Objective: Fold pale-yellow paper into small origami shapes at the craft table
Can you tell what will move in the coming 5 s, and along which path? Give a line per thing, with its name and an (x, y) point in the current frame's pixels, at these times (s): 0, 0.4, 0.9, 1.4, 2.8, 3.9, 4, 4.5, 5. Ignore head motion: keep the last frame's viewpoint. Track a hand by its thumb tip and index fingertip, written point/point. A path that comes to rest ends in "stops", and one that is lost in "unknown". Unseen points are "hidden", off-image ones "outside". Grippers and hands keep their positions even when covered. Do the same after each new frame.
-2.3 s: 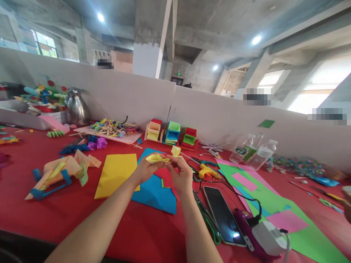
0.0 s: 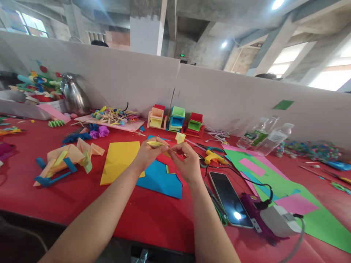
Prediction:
pale-yellow folded origami paper: (156, 145) (163, 155) (165, 158) (168, 159) (166, 158) (169, 156) (168, 156) (168, 149) (162, 146)
left hand: (168, 145)/(167, 144) (169, 152)/(169, 151) (167, 155)/(167, 153) (167, 154)/(164, 155) (168, 150)/(162, 154) (169, 153)/(168, 151) (169, 152)/(168, 151) (151, 135)/(159, 130) (165, 141)/(169, 139)

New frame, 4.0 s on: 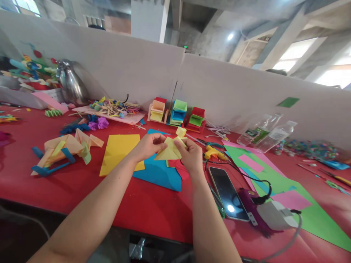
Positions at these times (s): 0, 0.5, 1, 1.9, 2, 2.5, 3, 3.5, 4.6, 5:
pale-yellow folded origami paper: (169, 150) (169, 142) (163, 140) (162, 140) (162, 140) (162, 141) (159, 142) (158, 142) (163, 145) (161, 146)
left hand: (170, 145)/(169, 144) (152, 128)/(161, 122) (167, 134)/(170, 132) (165, 133)/(165, 132) (164, 132)/(164, 132) (165, 133)/(165, 134) (163, 132)/(161, 135) (161, 133)/(159, 136) (168, 138)/(166, 139) (163, 135)/(161, 138)
right hand: (175, 141)/(175, 146) (176, 141)/(176, 141) (170, 142)/(170, 142) (168, 143)/(169, 144) (168, 144)/(169, 144) (167, 144)/(167, 145) (169, 144)/(168, 155) (164, 150)/(167, 157) (166, 145)/(165, 146) (164, 147)/(166, 154)

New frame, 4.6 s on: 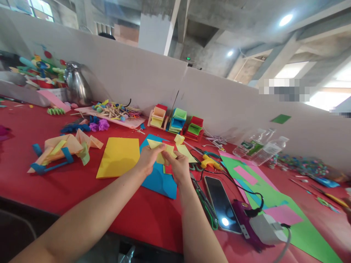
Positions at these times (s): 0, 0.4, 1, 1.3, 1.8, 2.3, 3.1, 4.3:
pale-yellow folded origami paper: (161, 151) (159, 152) (155, 148) (160, 150) (157, 150) (156, 149) (168, 148) (170, 153)
left hand: (166, 144)/(165, 146) (162, 142)/(160, 144) (157, 139)/(155, 141) (165, 144)/(162, 145) (162, 142)/(160, 144) (160, 140)/(157, 143) (173, 162)/(171, 158) (169, 160)/(168, 158)
right hand: (164, 151)/(163, 152) (162, 153)/(163, 160) (160, 154)/(163, 164) (162, 153)/(162, 155) (166, 151)/(164, 155) (158, 157)/(162, 162) (169, 153)/(169, 152) (176, 149)/(174, 150)

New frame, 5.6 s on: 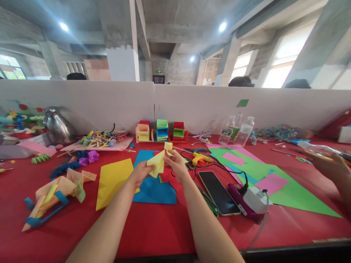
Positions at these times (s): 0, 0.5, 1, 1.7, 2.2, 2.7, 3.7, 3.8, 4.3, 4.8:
left hand: (159, 167)/(159, 164) (155, 166)/(156, 165) (156, 164)/(157, 166) (157, 165)/(154, 169) (158, 166)/(156, 171) (160, 169)/(158, 175) (158, 170)/(155, 173) (158, 170)/(157, 171) (158, 167)/(157, 164) (153, 171)/(156, 165)
right hand: (163, 159)/(163, 154) (164, 159)/(165, 157) (166, 156)/(165, 159) (167, 157)/(166, 156) (168, 157)/(166, 156) (167, 158)/(166, 157) (167, 156)/(166, 158) (167, 156)/(165, 158) (164, 160)/(163, 151) (164, 166)/(158, 159)

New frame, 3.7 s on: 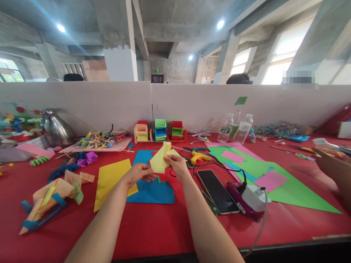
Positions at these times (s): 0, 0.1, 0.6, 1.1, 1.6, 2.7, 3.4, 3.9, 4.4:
pale-yellow folded origami paper: (159, 161) (159, 161) (155, 164) (154, 168) (154, 167) (154, 166) (153, 165) (150, 159) (151, 161)
left hand: (156, 169)/(153, 173) (156, 170)/(155, 171) (156, 167)/(156, 164) (151, 171)/(155, 165) (152, 170)/(155, 164) (153, 160)/(156, 162) (152, 161)/(154, 159) (146, 157)/(147, 157) (150, 159)/(150, 159)
right hand: (165, 155)/(164, 158) (165, 155)/(163, 158) (162, 159)/(161, 150) (162, 165)/(155, 158) (160, 164)/(158, 155) (160, 165)/(153, 161) (159, 159)/(159, 150) (157, 160)/(159, 156) (155, 164)/(157, 157)

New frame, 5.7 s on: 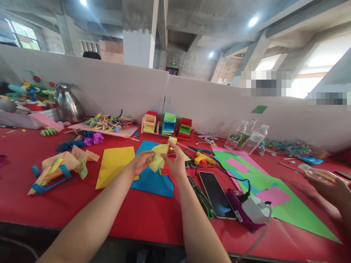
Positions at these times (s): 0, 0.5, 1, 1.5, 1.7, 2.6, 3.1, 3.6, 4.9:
left hand: (157, 153)/(158, 153) (157, 154)/(157, 153) (153, 150)/(158, 145) (152, 152)/(157, 145) (152, 152)/(156, 146) (149, 147)/(155, 144) (154, 146)/(153, 147) (158, 150)/(157, 148) (152, 145)/(152, 149)
right hand: (163, 153)/(167, 140) (164, 154)/(162, 153) (159, 157)/(159, 157) (164, 153)/(164, 146) (164, 155)/(165, 144) (161, 159)/(155, 157) (164, 154)/(163, 155) (163, 152)/(163, 152) (163, 154)/(164, 144)

